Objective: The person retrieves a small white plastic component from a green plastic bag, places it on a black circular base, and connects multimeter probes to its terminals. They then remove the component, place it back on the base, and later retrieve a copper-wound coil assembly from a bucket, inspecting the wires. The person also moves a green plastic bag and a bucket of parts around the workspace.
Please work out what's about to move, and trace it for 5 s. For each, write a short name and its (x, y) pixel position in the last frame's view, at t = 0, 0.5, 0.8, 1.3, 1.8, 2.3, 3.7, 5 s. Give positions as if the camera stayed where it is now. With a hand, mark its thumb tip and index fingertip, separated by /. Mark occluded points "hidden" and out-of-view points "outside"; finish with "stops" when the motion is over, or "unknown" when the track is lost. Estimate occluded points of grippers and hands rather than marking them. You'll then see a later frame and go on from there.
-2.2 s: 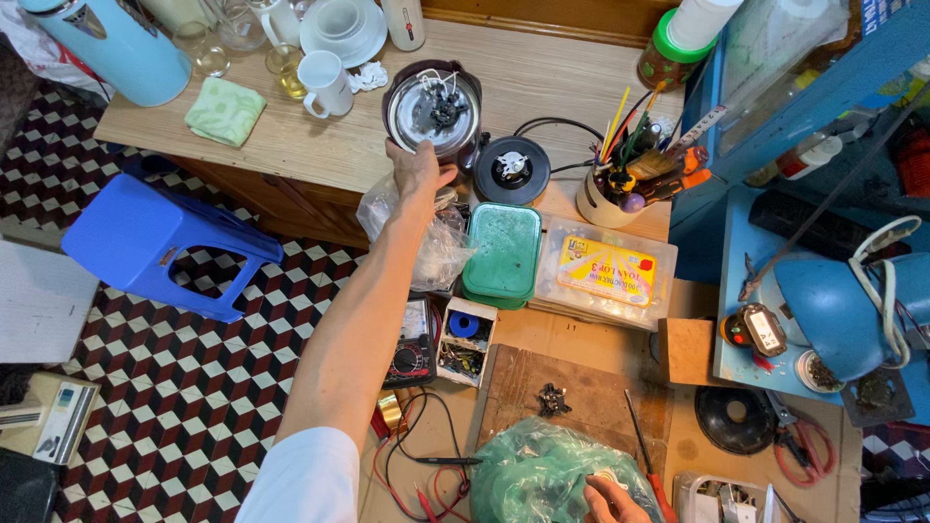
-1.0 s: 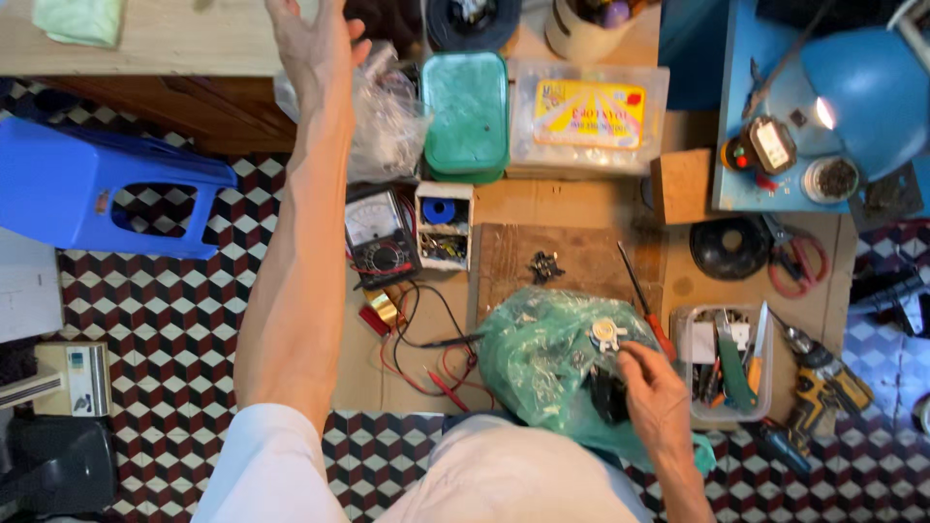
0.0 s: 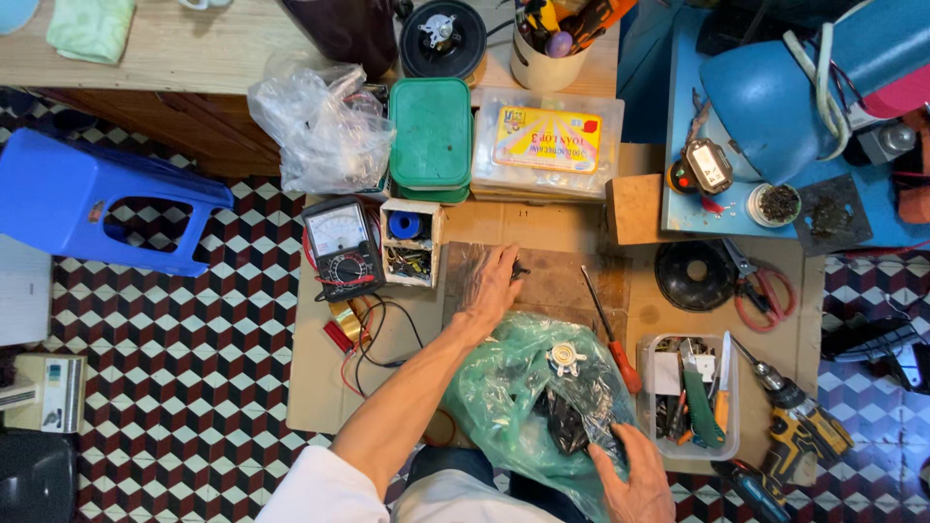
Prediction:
green plastic bag of parts: (545, 407) (546, 390) (546, 391) (549, 435) (540, 451) (561, 450) (561, 422) (569, 462)
small black thermostat coupler: (517, 270) (544, 135) (527, 153) stops
small white thermostat coupler: (564, 357) (564, 357) (564, 357) (564, 357) (575, 372) (579, 393) (542, 458) hidden
left hand: (520, 280)/(518, 242) (551, 154)/(542, 106) (519, 274)/(493, 250) (472, 420)/(454, 376) (464, 382)/(451, 382) (553, 437)/(542, 442) (533, 391)/(525, 390) (533, 427)/(530, 429)
right hand: (595, 453)/(620, 427) (607, 449)/(634, 431) (592, 469)/(639, 416) (617, 469)/(627, 422) (572, 400)/(588, 368) (569, 404)/(570, 399) (542, 482)/(548, 452) (591, 446)/(565, 440)

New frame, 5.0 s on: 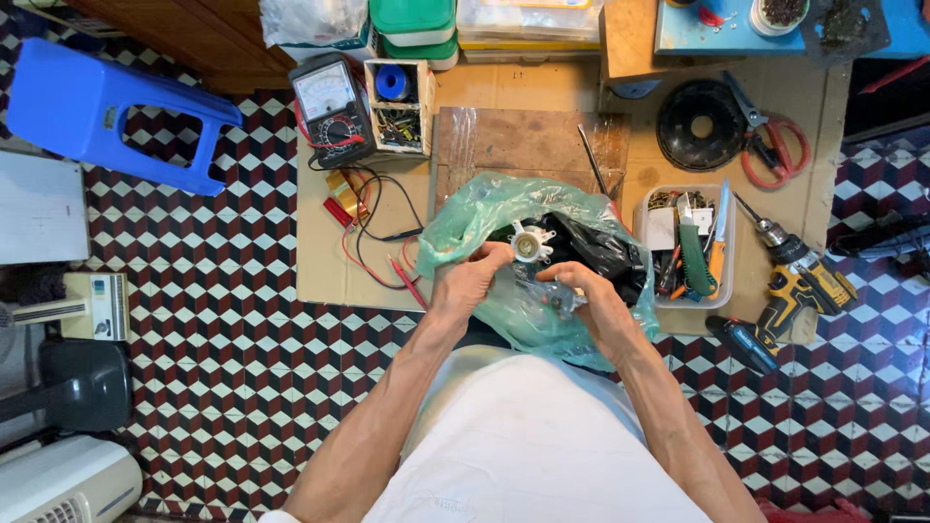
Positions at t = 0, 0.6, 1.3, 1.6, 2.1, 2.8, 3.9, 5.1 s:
small white thermostat coupler: (529, 244) (543, 247) (544, 265) (498, 230) (511, 221) stops
left hand: (507, 255)/(506, 261) (506, 242)/(519, 242) (526, 279)/(547, 231) (501, 242)/(499, 208) (488, 232)/(508, 219) (486, 237)/(500, 211) (491, 235)/(493, 200) (502, 238)/(500, 202)
right hand: (564, 274)/(542, 278) (564, 255)/(544, 254) (566, 242)/(542, 255) (562, 242)/(545, 269) (575, 216)/(556, 220) (552, 218)/(542, 213) (531, 235)/(528, 226) (536, 232)/(530, 226)

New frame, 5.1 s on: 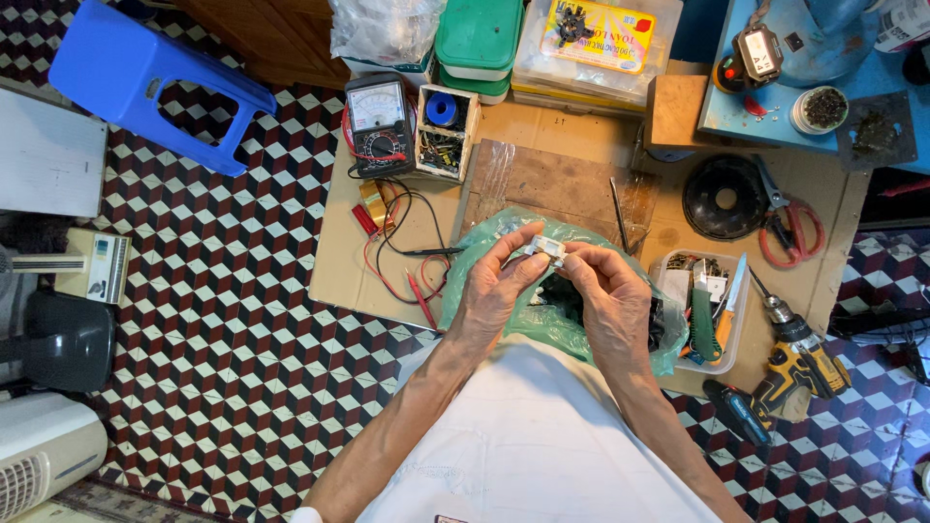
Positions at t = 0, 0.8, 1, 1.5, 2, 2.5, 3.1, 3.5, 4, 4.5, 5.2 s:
small white thermostat coupler: (546, 248) (548, 244) (553, 246) (550, 249) (556, 250) (517, 302) (496, 279) hidden hidden hidden hidden
left hand: (540, 263)/(539, 229) (533, 266)/(531, 209) (536, 275)/(537, 214) (538, 258)/(535, 232) (549, 282)/(546, 251) (499, 320)/(479, 289) (499, 287)/(496, 278) outside outside outside outside
right hand: (574, 264)/(567, 257) (558, 273)/(569, 247) (565, 272)/(575, 243) (562, 277)/(570, 238) (587, 255)/(573, 235) (536, 309)/(530, 284) (496, 308)/(510, 253) unknown

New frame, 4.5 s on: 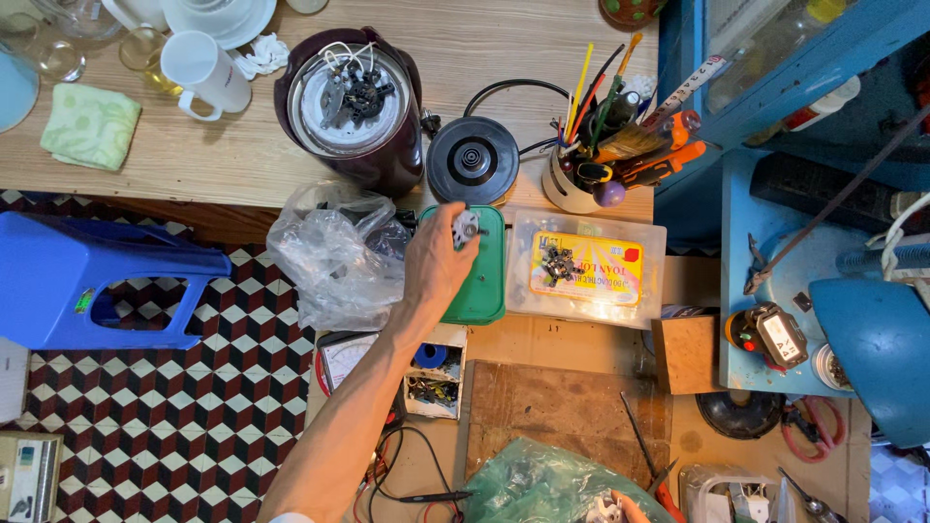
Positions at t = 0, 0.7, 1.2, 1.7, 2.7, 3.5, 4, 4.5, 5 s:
small white thermostat coupler: hidden hidden hidden outside outside (521, 428) (512, 416) (511, 428) (511, 428)
round black kettle base with cord: (472, 160) (502, 145) outside (564, 181) (565, 470) (511, 416) stops
left hand: (480, 233)/(459, 199) (506, 146)/(491, 137) outside outside (577, 478)/(564, 458) (482, 483)/(466, 463) (473, 512)/(463, 492) outside/(481, 520) outside/(486, 512)

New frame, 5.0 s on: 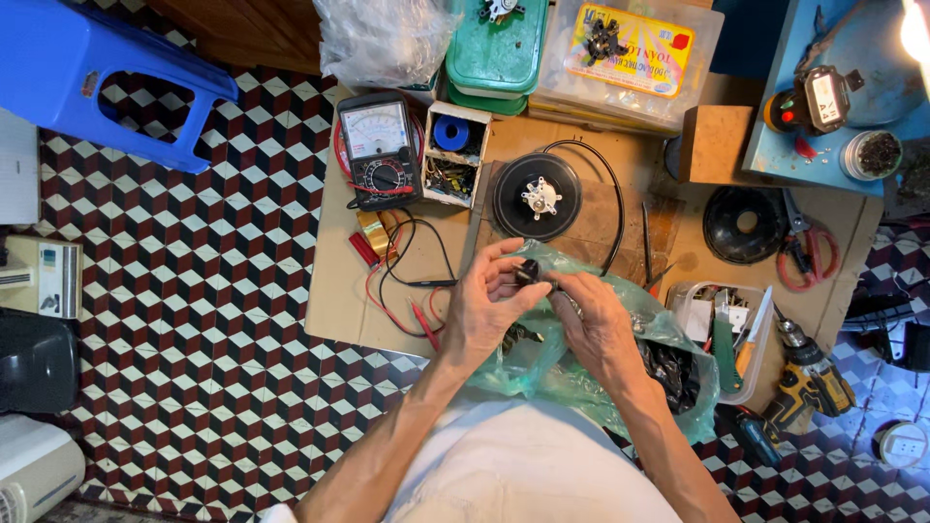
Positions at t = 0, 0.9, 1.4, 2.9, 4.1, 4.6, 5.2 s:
red multimeter probe: (426, 325) (432, 312) (465, 264) (489, 283) (452, 281) hidden hidden
black multimeter probe: (436, 283) (436, 283) hidden (548, 313) (714, 321) (682, 260) (690, 196)
left hand: (543, 286)/(519, 241) (437, 304)/(426, 308) (464, 275)/(455, 262) (490, 293)/(496, 271) (447, 257)/(453, 262) (546, 246)/(542, 247) (582, 212)/(573, 203)
right hand: (552, 298)/(550, 273) (562, 316)/(552, 291) (554, 316)/(550, 292) (578, 279)/(571, 274) (735, 295)/(716, 283) (710, 227)/(699, 199) (666, 179)/(671, 166)

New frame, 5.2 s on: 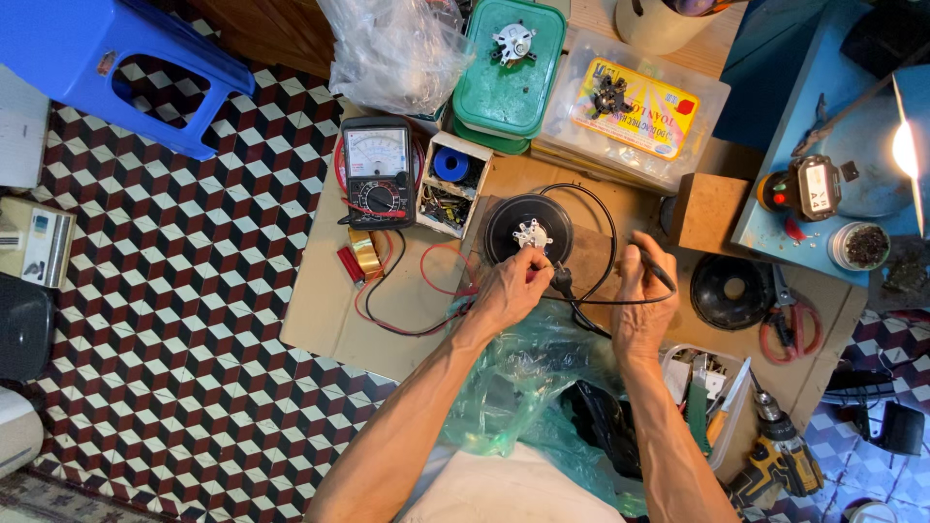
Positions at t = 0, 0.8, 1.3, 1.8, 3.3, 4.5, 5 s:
black multimeter probe: (654, 269) (599, 232) (596, 230) (592, 230) (534, 224) (594, 287) (587, 286)
left hand: (548, 270)/(543, 259) (546, 272)/(542, 242) (546, 271)/(539, 259) (549, 272)/(542, 250) (542, 278)/(544, 278) (551, 258)/(543, 255) (536, 273)/(543, 268)
right hand: (629, 252)/(636, 240) (573, 228)/(571, 228) (570, 227)/(570, 227) (565, 226)/(568, 224) (521, 235)/(524, 221) (570, 277)/(581, 265) (564, 281)/(570, 274)

